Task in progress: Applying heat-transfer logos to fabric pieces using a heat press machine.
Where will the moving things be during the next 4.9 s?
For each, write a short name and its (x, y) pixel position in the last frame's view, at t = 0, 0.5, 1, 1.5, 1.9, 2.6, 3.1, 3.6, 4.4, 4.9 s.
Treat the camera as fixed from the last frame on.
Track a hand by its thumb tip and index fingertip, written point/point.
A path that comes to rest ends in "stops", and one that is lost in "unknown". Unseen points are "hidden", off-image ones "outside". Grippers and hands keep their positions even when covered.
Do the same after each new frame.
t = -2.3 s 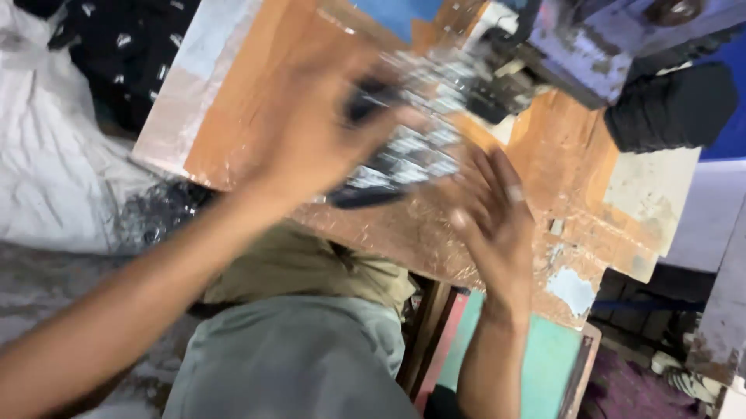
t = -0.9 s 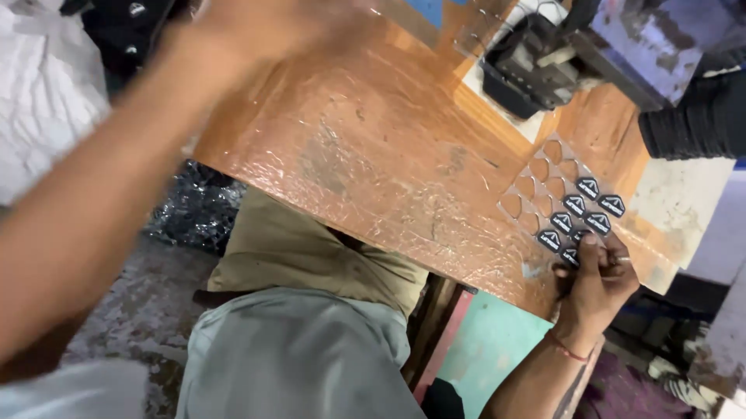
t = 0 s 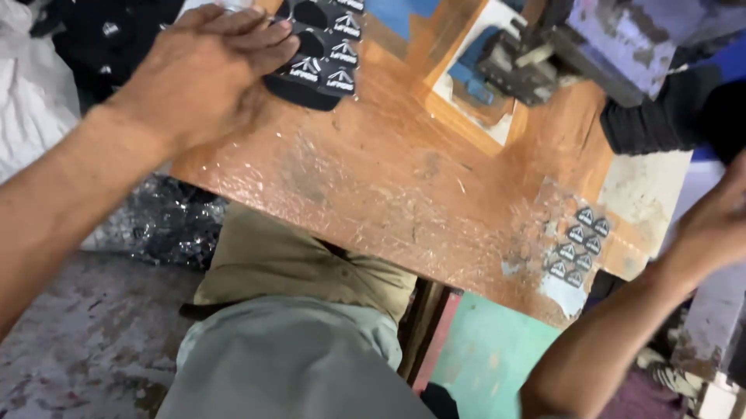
clear transfer sheet with black logos: (562, 236) (562, 236) (562, 236) (602, 264) (448, 130) (458, 108) stops
clear transfer sheet with black logos: (305, 41) (276, 26) (276, 26) (276, 26) (276, 26) (276, 26) (276, 26) (333, 106) (390, 282) (543, 265)
black fabric piece: (305, 64) (286, 52) (286, 52) (286, 52) (286, 52) (286, 52) (286, 52) (344, 123) (398, 160) hidden
black fabric piece: (725, 114) (478, 73) stops
left hand: (260, 98)/(290, 44) (442, 123)/(461, 61) (443, 123)/(451, 67) (436, 125)/(446, 73) (434, 129)/(446, 86) (427, 112)/(450, 72) (428, 111)/(444, 73) (342, 78)/(324, 47) (456, 136)/(397, 131) unknown
right hand: outside/(742, 171) (457, 152)/(493, 99) (471, 130)/(493, 106) (624, 291)/(626, 293) (488, 151)/(493, 135) (496, 129)/(514, 109) (495, 128)/(515, 109) (484, 218)/(499, 194) (412, 327)/(415, 303) (555, 294)/(563, 279)

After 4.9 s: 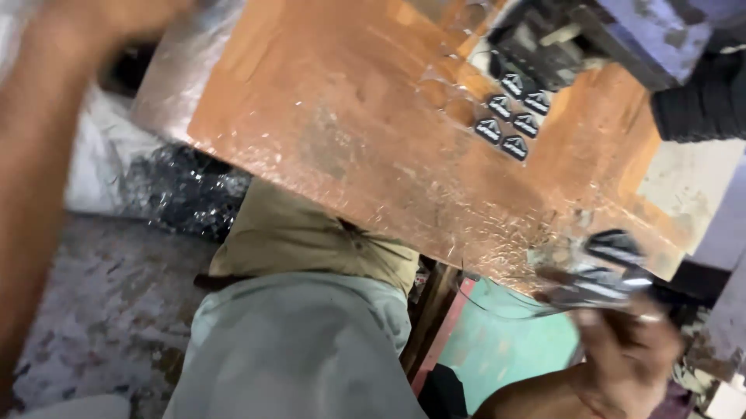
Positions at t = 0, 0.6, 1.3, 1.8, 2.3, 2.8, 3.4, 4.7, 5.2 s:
clear transfer sheet with black logos: (492, 99) (491, 111) (308, 73) (293, 59) (279, 23) stops
clear transfer sheet with black logos: (583, 277) (667, 277) (590, 261) (590, 261) (590, 261) (598, 238) (604, 135) (470, 76) (473, 77)
black fabric piece: (513, 61) (531, 64) outside outside outside stops
black fabric piece: hidden hidden outside (497, 179) (519, 69) (532, 62) stops
right hand: (592, 307)/(603, 293) (655, 280)/(663, 265) (728, 157)/outside (443, 260)/(489, 212) (498, 145)/(529, 96) (565, 215)/(623, 208) (571, 185)/(565, 175) (511, 119)/(528, 98) (513, 118)/(527, 99)

